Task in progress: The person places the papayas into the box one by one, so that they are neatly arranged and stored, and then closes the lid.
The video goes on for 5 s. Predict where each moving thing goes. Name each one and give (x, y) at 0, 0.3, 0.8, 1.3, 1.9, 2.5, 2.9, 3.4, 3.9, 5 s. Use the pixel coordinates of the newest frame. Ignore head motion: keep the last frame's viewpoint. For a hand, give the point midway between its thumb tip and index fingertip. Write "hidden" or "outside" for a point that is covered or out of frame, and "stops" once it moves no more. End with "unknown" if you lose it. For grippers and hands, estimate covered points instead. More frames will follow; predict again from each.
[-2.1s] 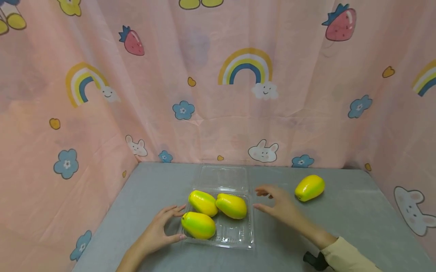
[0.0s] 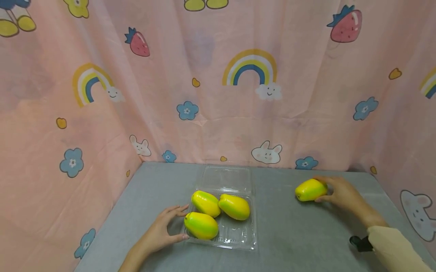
yellow-green papaya: (311, 190) (308, 190) (298, 195) (285, 199) (272, 202) (263, 205) (258, 208) (245, 212) (234, 217) (231, 227)
right hand: (318, 188) (315, 189) (306, 193) (293, 196) (280, 201) (272, 203) (266, 206) (254, 211) (243, 217) (239, 227)

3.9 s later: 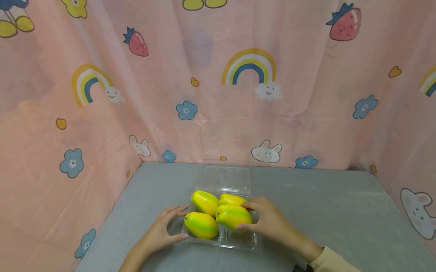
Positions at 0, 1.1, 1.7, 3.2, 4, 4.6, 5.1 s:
yellow-green papaya: (234, 217) (231, 227) (231, 227) (233, 231) stops
left hand: (195, 224) (196, 223) (196, 222) (204, 170) (205, 173) (205, 171) (203, 167)
right hand: (243, 216) (239, 227) (240, 228) (262, 173) (257, 176) (257, 174) (258, 170)

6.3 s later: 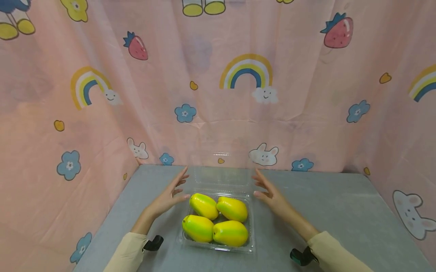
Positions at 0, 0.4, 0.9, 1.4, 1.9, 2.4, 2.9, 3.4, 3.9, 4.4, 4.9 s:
yellow-green papaya: (230, 233) (230, 233) (230, 233) (230, 233) (230, 233) (230, 233) (230, 233) (230, 233) (230, 233) (238, 217) (244, 196)
clear plastic clamshell box: (218, 210) (218, 214) (218, 218) (218, 220) (218, 220) (219, 220) (218, 221) (218, 220) (218, 220) (225, 206) (232, 185)
left hand: (194, 181) (189, 191) (182, 199) (188, 211) (193, 217) (193, 219) (193, 221) (193, 220) (193, 221) (201, 206) (210, 190)
right hand: (260, 179) (262, 188) (263, 202) (258, 213) (255, 221) (257, 225) (256, 226) (255, 227) (255, 226) (260, 210) (266, 191)

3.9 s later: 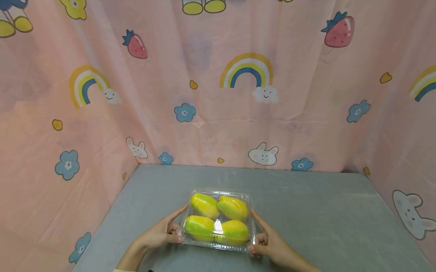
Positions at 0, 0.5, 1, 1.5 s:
yellow-green papaya: (233, 232) (238, 217) (244, 195) (245, 192)
clear plastic clamshell box: (218, 220) (225, 205) (232, 185) (233, 182)
left hand: (193, 221) (200, 206) (210, 189) (212, 186)
right hand: (255, 226) (260, 210) (266, 191) (267, 188)

